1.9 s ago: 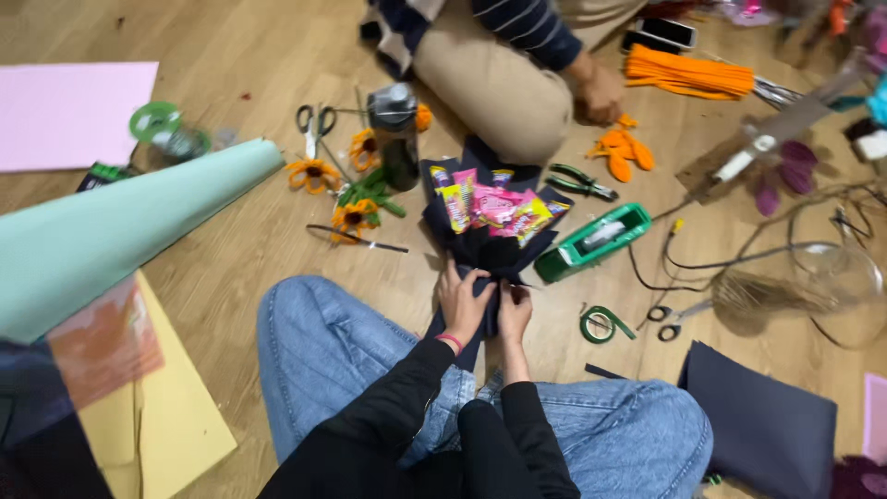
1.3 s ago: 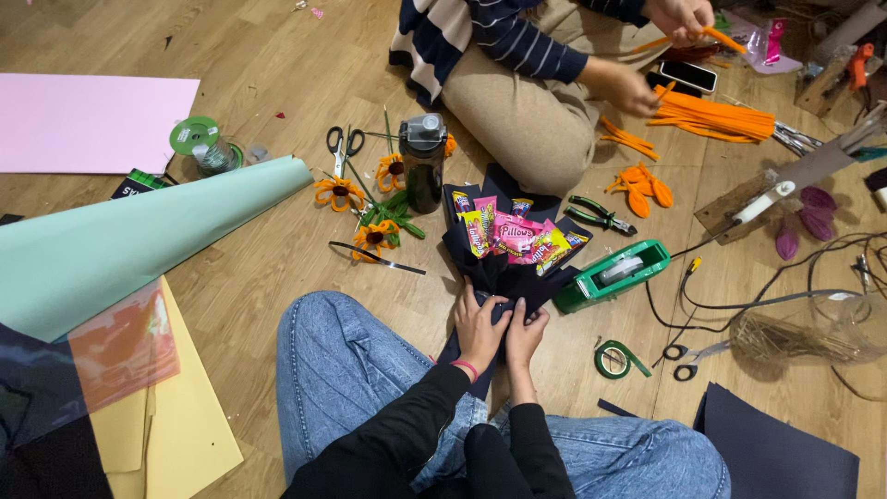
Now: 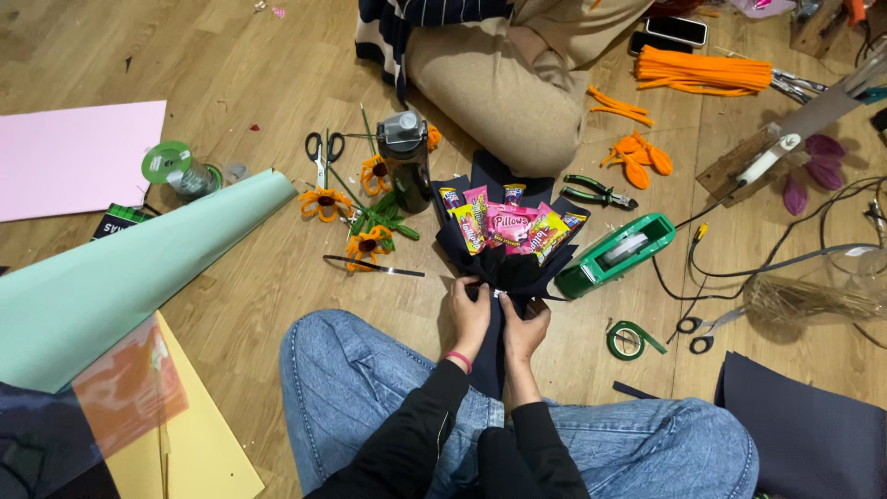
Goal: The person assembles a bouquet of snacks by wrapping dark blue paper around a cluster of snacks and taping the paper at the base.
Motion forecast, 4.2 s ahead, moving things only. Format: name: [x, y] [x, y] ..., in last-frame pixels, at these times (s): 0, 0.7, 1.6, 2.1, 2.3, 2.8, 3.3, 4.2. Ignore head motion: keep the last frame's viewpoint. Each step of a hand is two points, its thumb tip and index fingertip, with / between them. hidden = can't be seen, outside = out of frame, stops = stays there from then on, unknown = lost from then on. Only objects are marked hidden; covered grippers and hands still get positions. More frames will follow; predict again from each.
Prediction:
left hand: [484, 286]/[476, 280] [541, 268]/[536, 260] [509, 291]/[507, 289] [500, 292]/[498, 289] [499, 292]/[479, 283] [499, 290]/[461, 280] [499, 291]/[460, 280] [499, 289]/[498, 287]
right hand: [502, 296]/[534, 300] [503, 296]/[531, 296] [498, 302]/[518, 301] [505, 295]/[525, 297] [502, 294]/[523, 298] [503, 292]/[520, 298] [501, 294]/[516, 298] [499, 297]/[515, 302]

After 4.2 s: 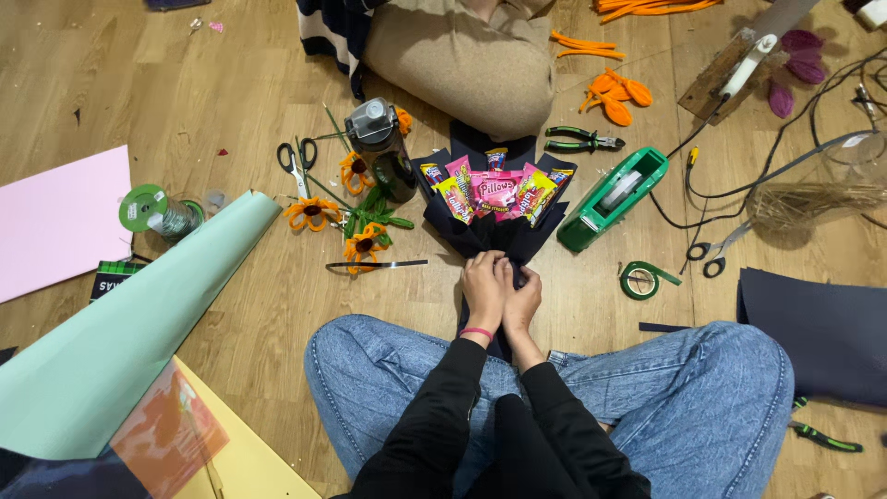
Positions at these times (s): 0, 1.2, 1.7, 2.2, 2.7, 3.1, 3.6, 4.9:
left hand: [504, 259]/[502, 256] [502, 266]/[504, 261] [507, 268]/[508, 262] [515, 276]/[510, 264] [512, 275]/[502, 261] [508, 269]/[499, 262] [499, 264]/[495, 262] [499, 269]/[497, 264]
right hand: [506, 266]/[522, 268] [510, 266]/[518, 273] [510, 269]/[518, 273] [517, 278]/[518, 273] [512, 286]/[517, 279] [512, 265]/[519, 262] [506, 264]/[528, 255] [504, 262]/[514, 257]

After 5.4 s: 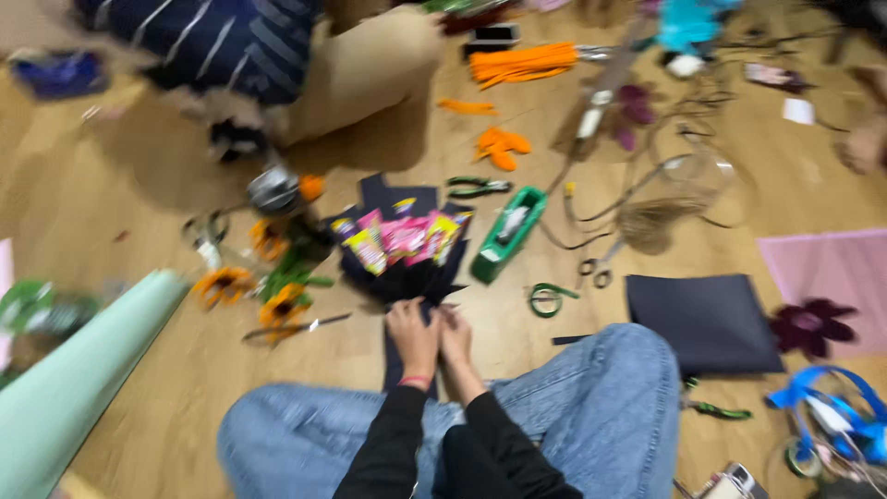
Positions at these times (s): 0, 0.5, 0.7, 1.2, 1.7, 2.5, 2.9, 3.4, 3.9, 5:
right hand: [434, 310]/[440, 306] [432, 320]/[431, 312] [430, 321]/[431, 311] [429, 321]/[432, 312] [431, 322]/[432, 309] [429, 325]/[430, 317] [429, 335]/[424, 324] [444, 330]/[451, 316] [425, 286]/[427, 269] [421, 278]/[439, 282]

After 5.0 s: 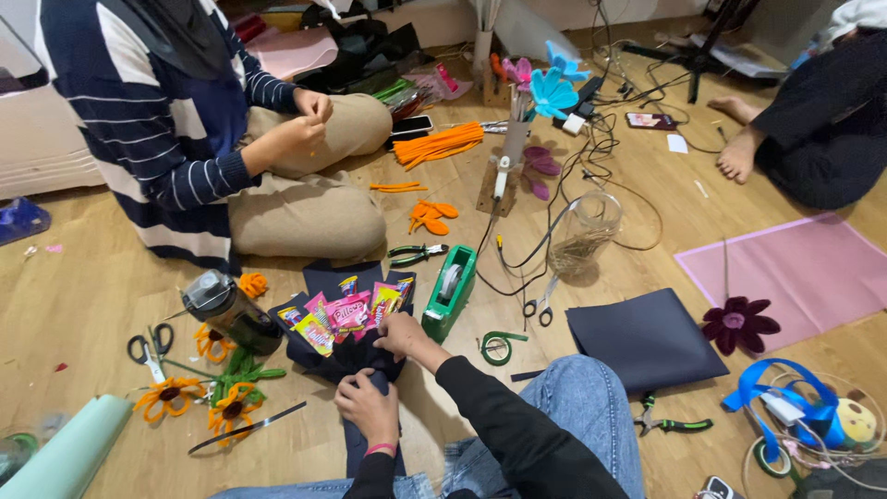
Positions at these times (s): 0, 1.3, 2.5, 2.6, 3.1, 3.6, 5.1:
right hand: [372, 342]/[389, 342] [368, 346]/[381, 348] [372, 350]/[383, 345] [371, 352]/[377, 344] [376, 340]/[378, 339] [381, 320]/[386, 305] [458, 343]/[465, 334]

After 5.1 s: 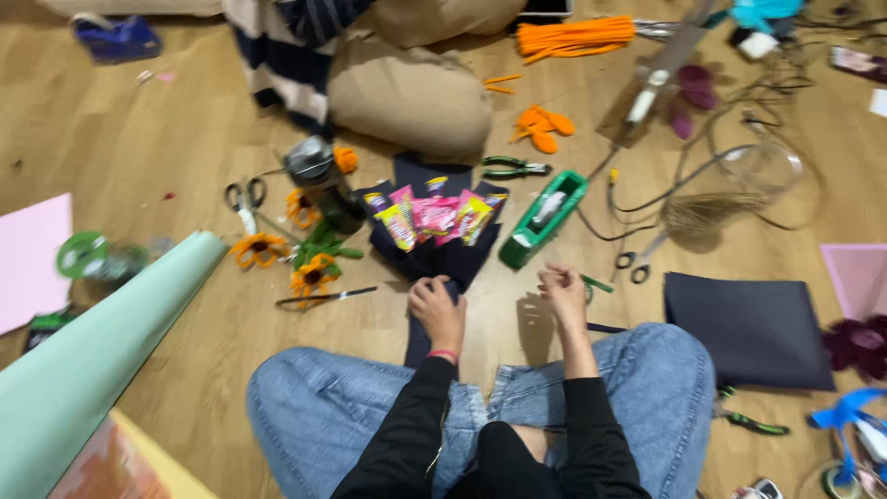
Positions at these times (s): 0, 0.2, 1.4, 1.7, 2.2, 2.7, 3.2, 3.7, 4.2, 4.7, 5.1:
piece of clear tape: hidden hidden hidden hidden hidden hidden [536, 244] [540, 243] [519, 281] [487, 314] [469, 308]
right hand: [540, 274]/[549, 266] [495, 298]/[494, 294] [460, 298]/[463, 290] [522, 274]/[553, 271] [519, 240]/[526, 238] [518, 247]/[527, 241] [528, 242]/[528, 246] [537, 242]/[541, 243] [521, 278]/[523, 276] [493, 310]/[491, 305] [472, 310]/[474, 302]

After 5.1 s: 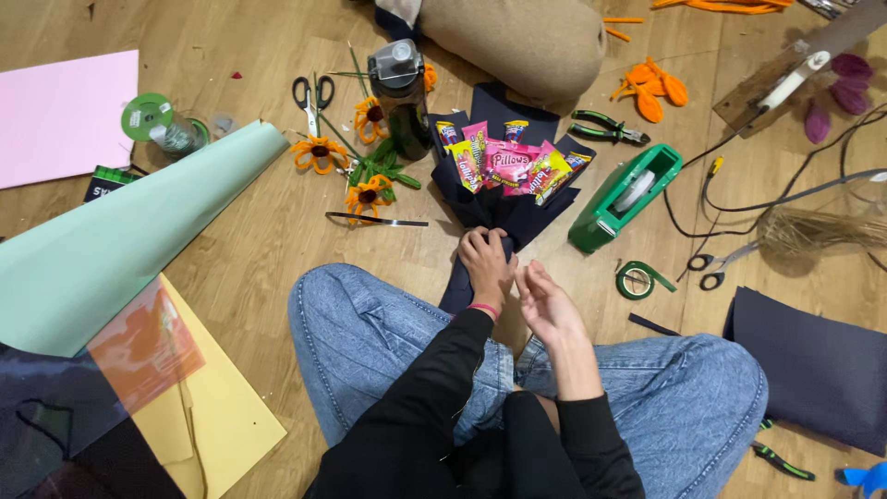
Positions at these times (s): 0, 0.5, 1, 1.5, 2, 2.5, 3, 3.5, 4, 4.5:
piece of clear tape: [525, 269] [516, 265] [517, 270] [536, 290] [545, 292] [541, 280] [616, 274] [631, 287] [651, 268] [645, 273]
left hand: [508, 256]/[496, 240] [507, 255]/[494, 241] [511, 256]/[499, 241] [515, 251]/[504, 233] [535, 244]/[523, 229] [536, 245]/[520, 235] [527, 247]/[515, 234] [529, 249]/[517, 232] [538, 245]/[524, 230] [538, 244]/[525, 229]
right hand: [529, 272]/[532, 264] [519, 265]/[522, 257] [518, 269]/[523, 270] [530, 294]/[550, 289] [545, 302]/[551, 289] [540, 293]/[536, 271] [613, 293]/[606, 283] [623, 305]/[623, 304] [640, 293]/[635, 290] [644, 300]/[635, 296]

